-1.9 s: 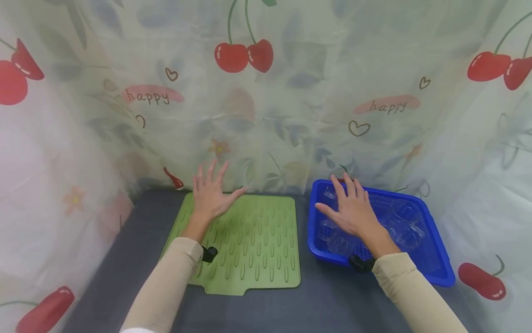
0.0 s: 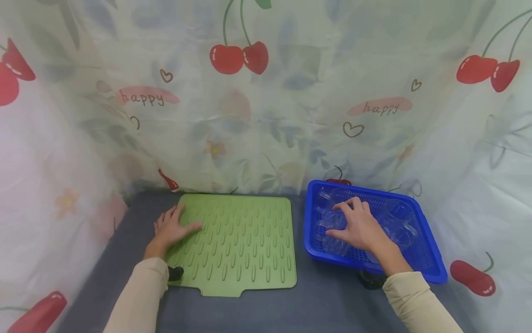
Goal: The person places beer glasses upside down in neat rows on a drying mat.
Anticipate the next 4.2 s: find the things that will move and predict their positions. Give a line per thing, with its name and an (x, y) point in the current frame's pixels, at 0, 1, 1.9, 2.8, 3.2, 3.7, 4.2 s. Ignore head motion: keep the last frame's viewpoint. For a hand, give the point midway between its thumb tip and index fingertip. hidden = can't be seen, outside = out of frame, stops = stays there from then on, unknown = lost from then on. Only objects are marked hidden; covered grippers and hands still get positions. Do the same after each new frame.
clear glass beer mug: (339, 237) (339, 236) (340, 227) (331, 200) (320, 192) (301, 191) (285, 191)
right hand: (328, 218) (328, 221) (331, 211) (333, 187) (328, 178) (317, 178) (303, 181)

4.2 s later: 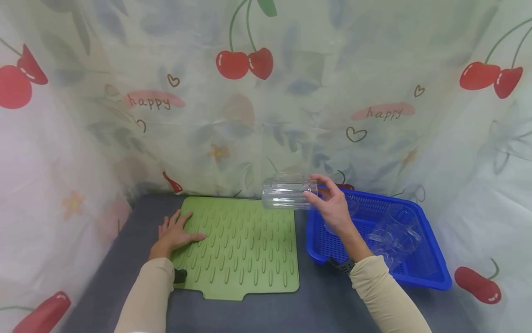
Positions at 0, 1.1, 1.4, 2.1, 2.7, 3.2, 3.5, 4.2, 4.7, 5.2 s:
clear glass beer mug: (289, 194) (251, 205) (242, 204) (227, 209) (217, 206) (218, 205) (218, 205) (217, 205) (214, 207) (213, 207)
right hand: (307, 184) (268, 195) (260, 195) (244, 197) (234, 192) (235, 191) (235, 192) (233, 192) (232, 194) (232, 200)

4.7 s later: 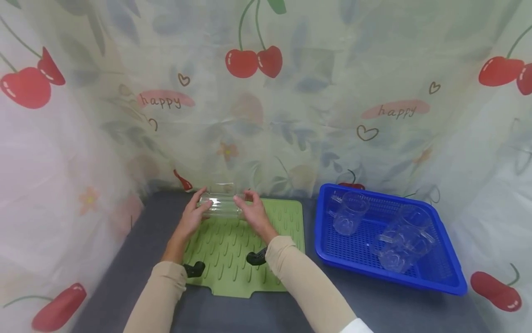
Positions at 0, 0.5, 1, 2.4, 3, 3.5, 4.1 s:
left hand: (211, 192) (212, 191) (214, 190) (211, 201) (205, 222) stops
right hand: (241, 192) (240, 198) (236, 202) (234, 205) (235, 205) (232, 205) (221, 205)

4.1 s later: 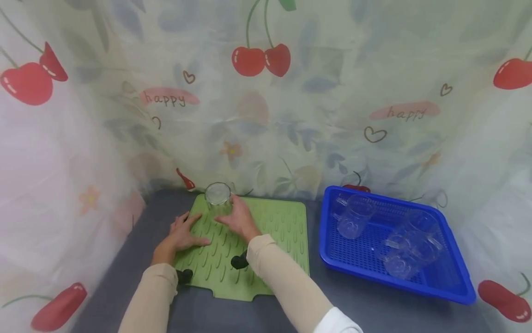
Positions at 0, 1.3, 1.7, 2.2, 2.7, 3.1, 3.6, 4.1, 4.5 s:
right hand: (224, 205) (227, 206) (229, 206) (236, 201) (245, 196) (251, 193) (272, 188) (291, 183) (310, 183)

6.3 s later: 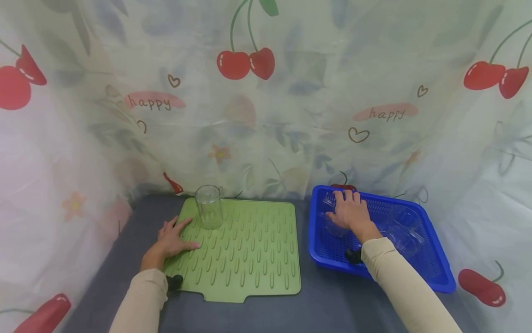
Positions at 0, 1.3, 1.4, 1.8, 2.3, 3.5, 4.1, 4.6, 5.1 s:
clear glass beer mug: (340, 216) (341, 207) (341, 205) (338, 199) (328, 191) (296, 196) (279, 200) (275, 199) (267, 203)
right hand: (329, 201) (337, 197) (337, 195) (336, 188) (328, 182) (302, 185) (284, 189) (278, 190) (271, 192)

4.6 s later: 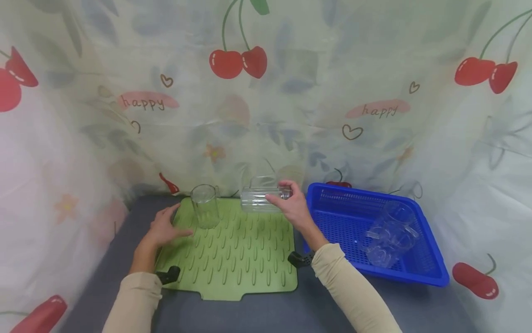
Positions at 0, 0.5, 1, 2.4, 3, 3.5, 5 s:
clear glass beer mug: (266, 198) (258, 202) (255, 202) (249, 202) (245, 204) (244, 205) (252, 202)
left hand: (189, 215) (197, 188) (231, 189) (238, 199) (239, 197) (239, 197) (197, 208)
right hand: (273, 189) (266, 190) (264, 190) (262, 195) (249, 206) (248, 207) (254, 203)

